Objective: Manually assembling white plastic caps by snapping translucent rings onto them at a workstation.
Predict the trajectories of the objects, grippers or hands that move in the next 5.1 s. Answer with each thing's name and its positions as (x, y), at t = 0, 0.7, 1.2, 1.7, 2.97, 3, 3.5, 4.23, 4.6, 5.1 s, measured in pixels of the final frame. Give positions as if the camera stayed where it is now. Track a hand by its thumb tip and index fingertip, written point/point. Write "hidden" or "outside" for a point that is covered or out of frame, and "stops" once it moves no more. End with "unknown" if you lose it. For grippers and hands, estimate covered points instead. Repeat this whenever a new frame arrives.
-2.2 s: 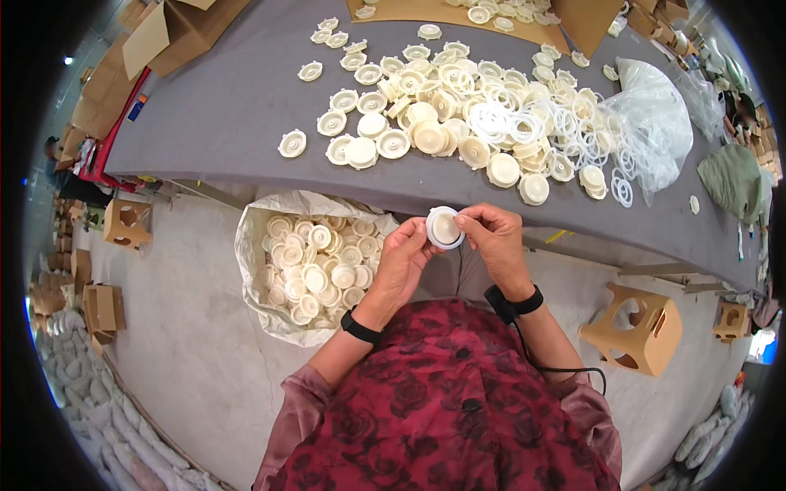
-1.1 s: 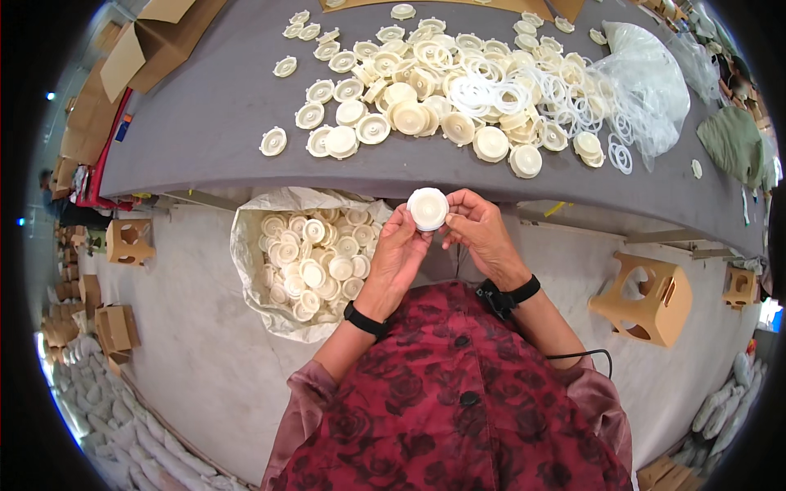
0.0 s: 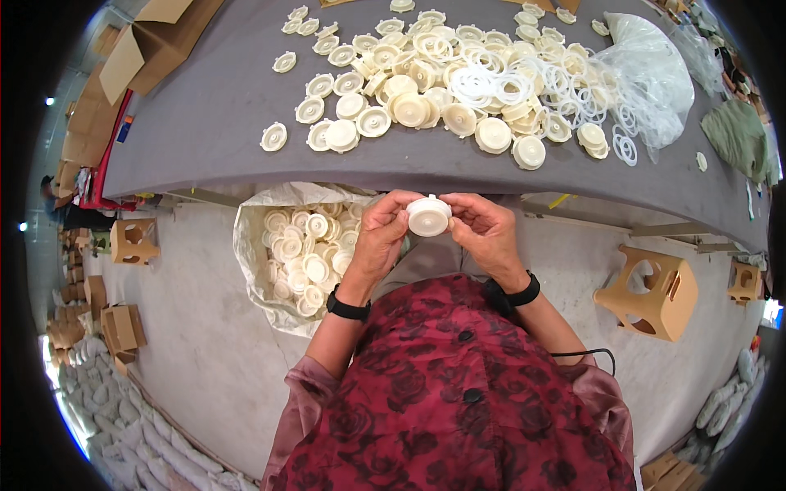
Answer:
cream plastic cap: (429, 217) (428, 229) (440, 201) (434, 208) (432, 208) (428, 209) hidden hidden hidden hidden
translucent plastic ring: (429, 214) (428, 227) (440, 201) (434, 208) (432, 208) (428, 209) hidden hidden hidden hidden
cream plastic cap: (459, 119) (459, 119) (459, 119) (459, 119) (459, 119) (459, 119) (459, 119) (455, 123) (445, 168) (444, 203)
translucent plastic ring: hidden hidden hidden hidden hidden hidden hidden (497, 114) (453, 164) (445, 202)
left hand: (406, 212)/(420, 197) (426, 211)/(430, 191) (436, 218)/(428, 177) (436, 228)/(428, 180) (435, 233)/(422, 195) (431, 232)/(417, 195) (360, 232)/(355, 202) (438, 114)/(444, 106) (425, 157)/(429, 150) (432, 190)/(432, 179)
right hand: (450, 222)/(443, 199) (447, 225)/(436, 216) (464, 205)/(453, 198) (458, 207)/(452, 195) (448, 207)/(442, 200) (442, 210)/(437, 202) (488, 118)/(485, 111) (516, 111)/(512, 111) (478, 151)/(475, 153) (458, 192)/(458, 192)

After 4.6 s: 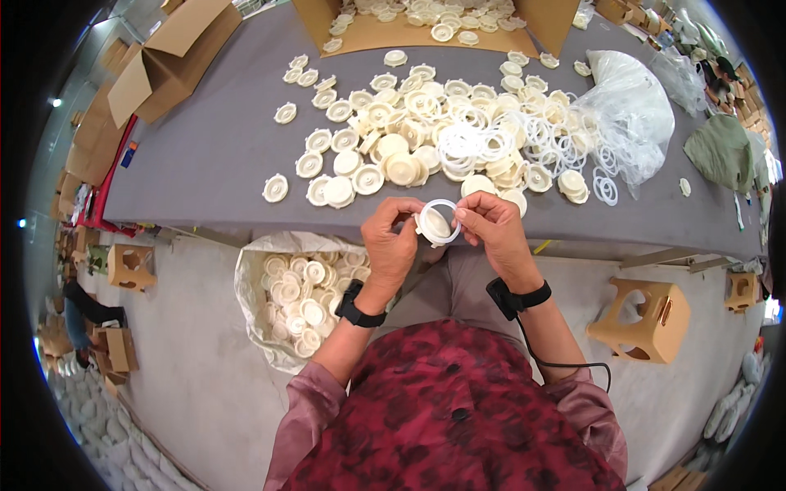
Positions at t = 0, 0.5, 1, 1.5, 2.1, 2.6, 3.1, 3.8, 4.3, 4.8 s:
cream plastic cap: (432, 225) (432, 256) (435, 264) (429, 270) (431, 261) (430, 259) (430, 258) (429, 281) (442, 265) (436, 286)
translucent plastic ring: (440, 221) (433, 254) (436, 263) (430, 270) (431, 262) (430, 260) (430, 258) (429, 277) (442, 263) (436, 283)
left hand: (415, 214)/(418, 208) (421, 243)/(421, 234) (426, 264)/(427, 242) (427, 275)/(425, 251) (424, 268)/(421, 244) (425, 272)/(419, 240) (415, 268)/(414, 242) (421, 269)/(423, 253) (427, 273)/(431, 259) (423, 280)/(430, 281)
right hand: (462, 209)/(460, 211) (445, 245)/(445, 245) (448, 251)/(450, 248) (447, 255)/(449, 255) (450, 263)/(442, 253) (443, 267)/(441, 250) (442, 266)/(441, 245) (443, 270)/(437, 263) (462, 256)/(455, 246) (454, 279)/(447, 271)

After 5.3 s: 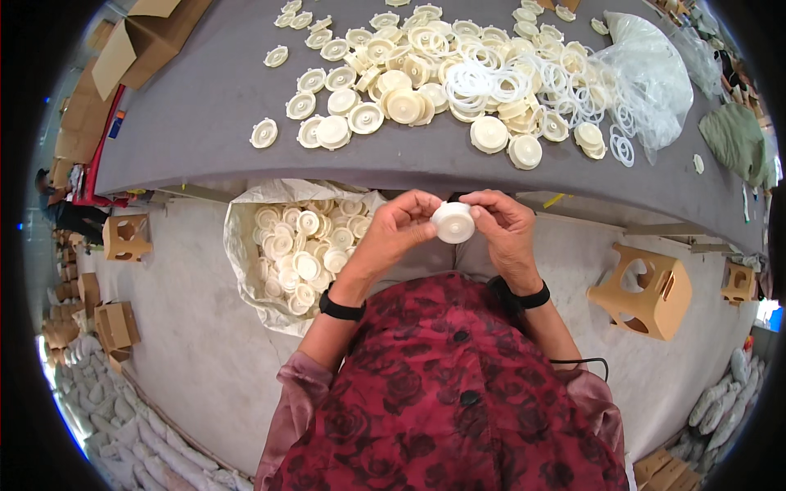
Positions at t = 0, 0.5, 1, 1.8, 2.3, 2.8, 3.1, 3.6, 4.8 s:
cream plastic cap: (453, 222) (445, 239) (403, 257) hidden hidden hidden hidden hidden hidden
translucent plastic ring: (453, 220) (445, 235) (403, 257) hidden hidden hidden hidden hidden hidden
cream plastic cap: (489, 134) (489, 134) (489, 134) (491, 132) (493, 145) (472, 173) (458, 179) (457, 184) (457, 186)
translucent plastic ring: hidden hidden hidden (561, 108) (495, 150) (473, 172) (459, 179) (457, 184) (456, 187)
left hand: (440, 230)/(443, 212) (429, 238)/(438, 225) (395, 254)/(397, 249) (481, 147)/(479, 117) (492, 151)/(479, 140) (455, 175)/(461, 170) (444, 180)/(452, 174) (449, 194)/(450, 183) (439, 194)/(446, 184)
right hand: (471, 212)/(464, 201) (462, 229)/(463, 225) (437, 248)/(441, 223) (567, 115)/(563, 109) (513, 150)/(513, 148) (496, 164)/(493, 166) (487, 186)/(486, 174) (466, 220)/(459, 201) (462, 218)/(463, 209)

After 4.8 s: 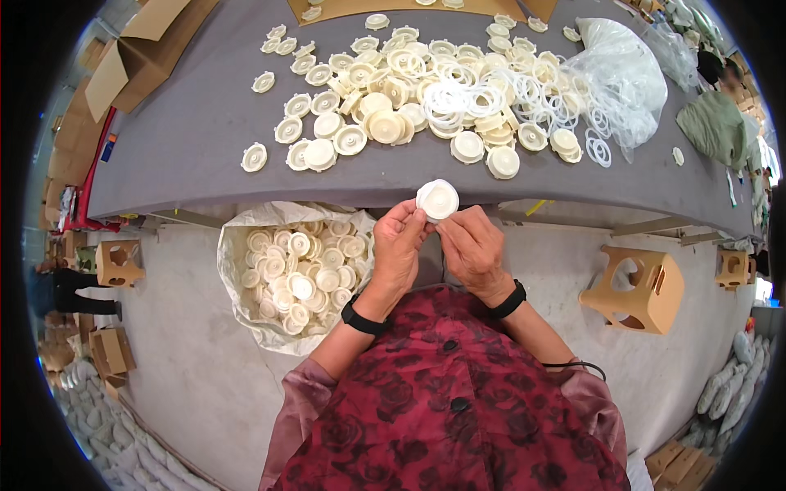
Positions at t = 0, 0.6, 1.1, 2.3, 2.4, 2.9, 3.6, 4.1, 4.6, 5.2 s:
cream plastic cap: (437, 200) (437, 226) (435, 244) (432, 252) (430, 250) (433, 237) (427, 253) (428, 240) (392, 269) hidden
translucent plastic ring: (437, 201) (436, 223) (435, 241) (432, 248) (430, 247) (433, 235) (426, 250) (428, 238) (392, 270) hidden
left hand: (421, 209)/(427, 200) (415, 221)/(426, 222) (423, 240)/(426, 245) (429, 247)/(434, 229) (431, 246)/(432, 223) (416, 237)/(421, 222) (426, 250)/(429, 240) (413, 244)/(418, 230) (389, 266)/(392, 260) (416, 212)/(418, 191)
right hand: (445, 230)/(445, 221) (459, 229)/(457, 206) (454, 237)/(448, 223) (449, 241)/(442, 228) (448, 242)/(439, 229) (456, 238)/(446, 218) (439, 240)/(435, 234) (453, 229)/(445, 222) (426, 247)/(425, 229) (487, 113)/(490, 111)

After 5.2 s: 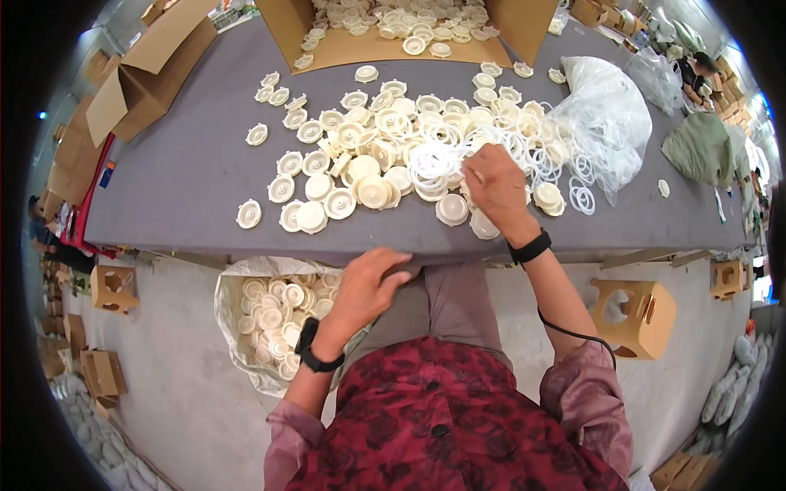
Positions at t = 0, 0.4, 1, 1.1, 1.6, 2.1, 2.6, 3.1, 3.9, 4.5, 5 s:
cream plastic cap: (452, 210) (454, 208) (442, 229) (442, 228) (433, 267) (421, 272) (418, 268) (418, 263) (425, 273) (420, 273) (426, 266)
translucent plastic ring: (472, 172) (501, 178) (469, 226) (462, 233) (435, 261) (424, 269) (435, 255) (423, 261) (426, 271) (420, 271) (425, 265)
left hand: (402, 274)/(403, 255) (452, 225)/(447, 197) (441, 238)/(431, 218) (440, 235)/(429, 219) (421, 257)/(424, 246) (407, 262)/(412, 253) (403, 260)/(408, 250) (402, 260)/(403, 245) (410, 267)/(412, 257) (401, 263)/(402, 255) (406, 263)/(406, 249)
right hand: (469, 173)/(472, 171) (510, 184)/(506, 181) (486, 229)/(482, 224) (481, 236)/(477, 230) (452, 251)/(449, 251) (441, 260)/(440, 258) (450, 258)/(453, 254) (435, 284)/(431, 275) (440, 262)/(440, 260) (438, 268)/(435, 264) (441, 268)/(432, 263)

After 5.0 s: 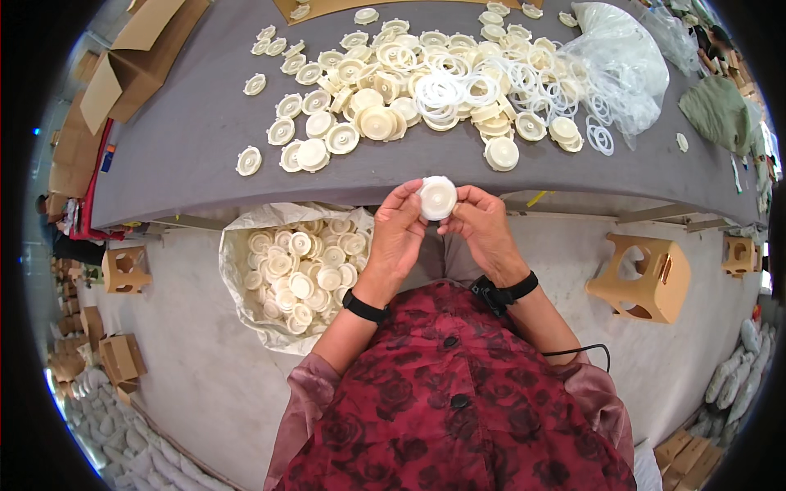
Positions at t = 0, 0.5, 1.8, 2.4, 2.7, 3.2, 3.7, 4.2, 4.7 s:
cream plastic cap: (437, 198) (436, 186) (427, 197) (431, 157) (418, 178) (415, 179) (412, 191) hidden hidden
translucent plastic ring: (437, 199) (436, 187) (427, 192) (431, 156) (418, 174) (414, 175) (411, 187) hidden hidden
left hand: (416, 197)/(416, 183) (437, 206)/(421, 170) (416, 188)/(423, 185) (413, 171)/(407, 149) (397, 175)/(401, 164) (406, 165)/(408, 145) (396, 186)/(403, 181) (318, 259)/(320, 247) (364, 166)/(360, 142)
right hand: (454, 201)/(445, 197) (444, 200)/(443, 176) (447, 190)/(439, 181) (457, 146)/(447, 134) (442, 164)/(432, 155) (428, 170)/(416, 155) (433, 177)/(425, 172) (434, 171)/(435, 154) (453, 104)/(458, 104)

